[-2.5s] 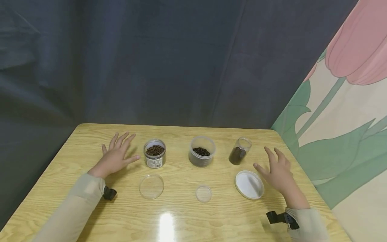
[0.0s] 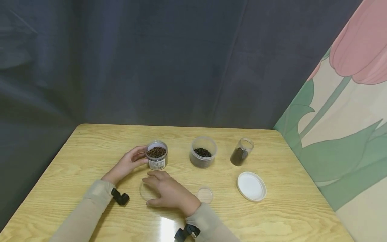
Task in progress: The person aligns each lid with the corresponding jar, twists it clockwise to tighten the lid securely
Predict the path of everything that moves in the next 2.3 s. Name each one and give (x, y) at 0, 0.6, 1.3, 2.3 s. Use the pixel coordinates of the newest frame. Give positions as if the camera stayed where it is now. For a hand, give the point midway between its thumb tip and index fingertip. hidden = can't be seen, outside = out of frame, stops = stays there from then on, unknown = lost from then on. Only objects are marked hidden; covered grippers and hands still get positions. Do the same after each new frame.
large clear plastic lid: (151, 188) (153, 189) (161, 188) (175, 171)
right hand: (150, 191) (149, 193) (157, 191) (174, 167)

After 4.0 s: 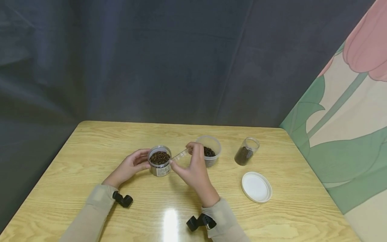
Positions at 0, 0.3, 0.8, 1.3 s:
large clear plastic lid: (181, 155) (181, 157) (173, 155) (165, 157)
right hand: (183, 154) (182, 157) (178, 161) (167, 160)

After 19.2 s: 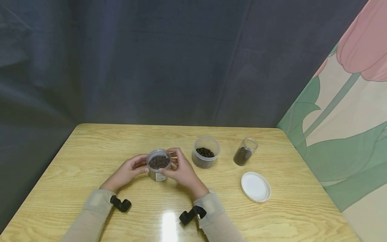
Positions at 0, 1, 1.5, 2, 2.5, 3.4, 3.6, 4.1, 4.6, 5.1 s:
clear labeled jar of coffee beans: (158, 166) (159, 166) (158, 166) (158, 166) (158, 166) (158, 166) (158, 166) (157, 162) (156, 159) (155, 156)
large clear plastic lid: (158, 160) (158, 161) (158, 160) (158, 161) (159, 160) (158, 160) (159, 160) (157, 156) (155, 152) (154, 150)
left hand: (156, 162) (155, 162) (155, 163) (155, 163) (155, 163) (155, 162) (155, 163) (153, 159) (151, 155) (150, 154)
right hand: (167, 160) (168, 159) (167, 160) (168, 158) (166, 160) (166, 159) (166, 160) (165, 155) (165, 152) (166, 150)

